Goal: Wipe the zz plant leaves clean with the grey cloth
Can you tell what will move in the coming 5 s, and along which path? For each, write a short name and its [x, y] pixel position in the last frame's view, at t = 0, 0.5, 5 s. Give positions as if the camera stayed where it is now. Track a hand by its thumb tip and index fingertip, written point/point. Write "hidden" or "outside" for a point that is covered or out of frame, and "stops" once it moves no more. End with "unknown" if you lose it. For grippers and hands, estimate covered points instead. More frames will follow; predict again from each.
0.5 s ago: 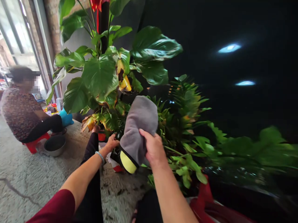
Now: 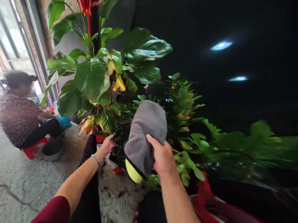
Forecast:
grey cloth with yellow underside: [145, 138] [140, 167] [118, 140]
right hand: [144, 137]/[143, 136] [137, 157]/[135, 155] [117, 137]/[116, 138]

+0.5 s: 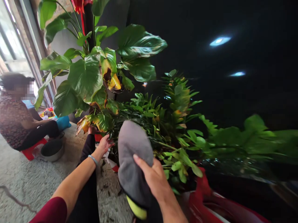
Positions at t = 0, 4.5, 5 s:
grey cloth with yellow underside: [135, 166] [114, 139] [121, 135]
right hand: [132, 155]/[131, 153] [113, 137]/[112, 138] [119, 134]/[119, 134]

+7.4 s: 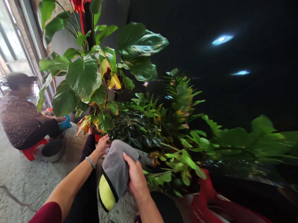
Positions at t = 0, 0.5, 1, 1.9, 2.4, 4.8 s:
grey cloth with yellow underside: [116, 172] [110, 177] [111, 170] [119, 157] [134, 151] [190, 195]
right hand: [124, 153]/[123, 153] [109, 155]/[106, 153] [108, 156]/[107, 156] [118, 148]/[117, 150] [134, 145]/[134, 146] [194, 192]/[192, 189]

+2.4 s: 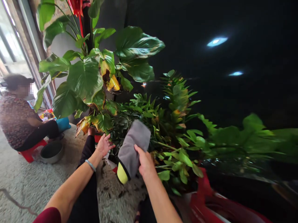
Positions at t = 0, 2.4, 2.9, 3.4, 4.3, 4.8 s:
grey cloth with yellow underside: [133, 150] [188, 192] [217, 200] [213, 219] [132, 192] [127, 188]
left hand: [105, 134]/[111, 134] [130, 164]/[130, 161] [131, 166]/[132, 162] [132, 167]/[132, 163] [119, 161]/[121, 164] [122, 168]/[123, 168]
right hand: [133, 145]/[133, 145] [192, 189]/[190, 186] [209, 190]/[201, 186] [219, 213]/[215, 210] [134, 178]/[137, 179] [128, 167]/[130, 167]

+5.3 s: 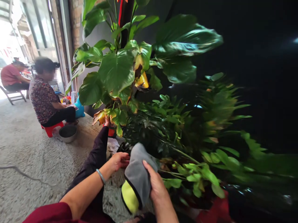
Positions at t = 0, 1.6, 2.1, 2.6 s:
grey cloth with yellow underside: [138, 177] [134, 153] [129, 149] [129, 143]
right hand: [143, 159]/[141, 160] [136, 141]/[135, 142] [127, 138]/[126, 138] [127, 134]/[126, 135]

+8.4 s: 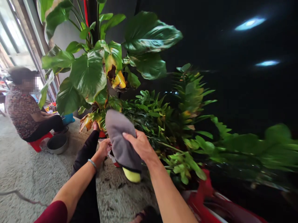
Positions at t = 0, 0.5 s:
grey cloth with yellow underside: [123, 142] [132, 160]
right hand: [123, 134]/[121, 134] [132, 148]/[131, 146]

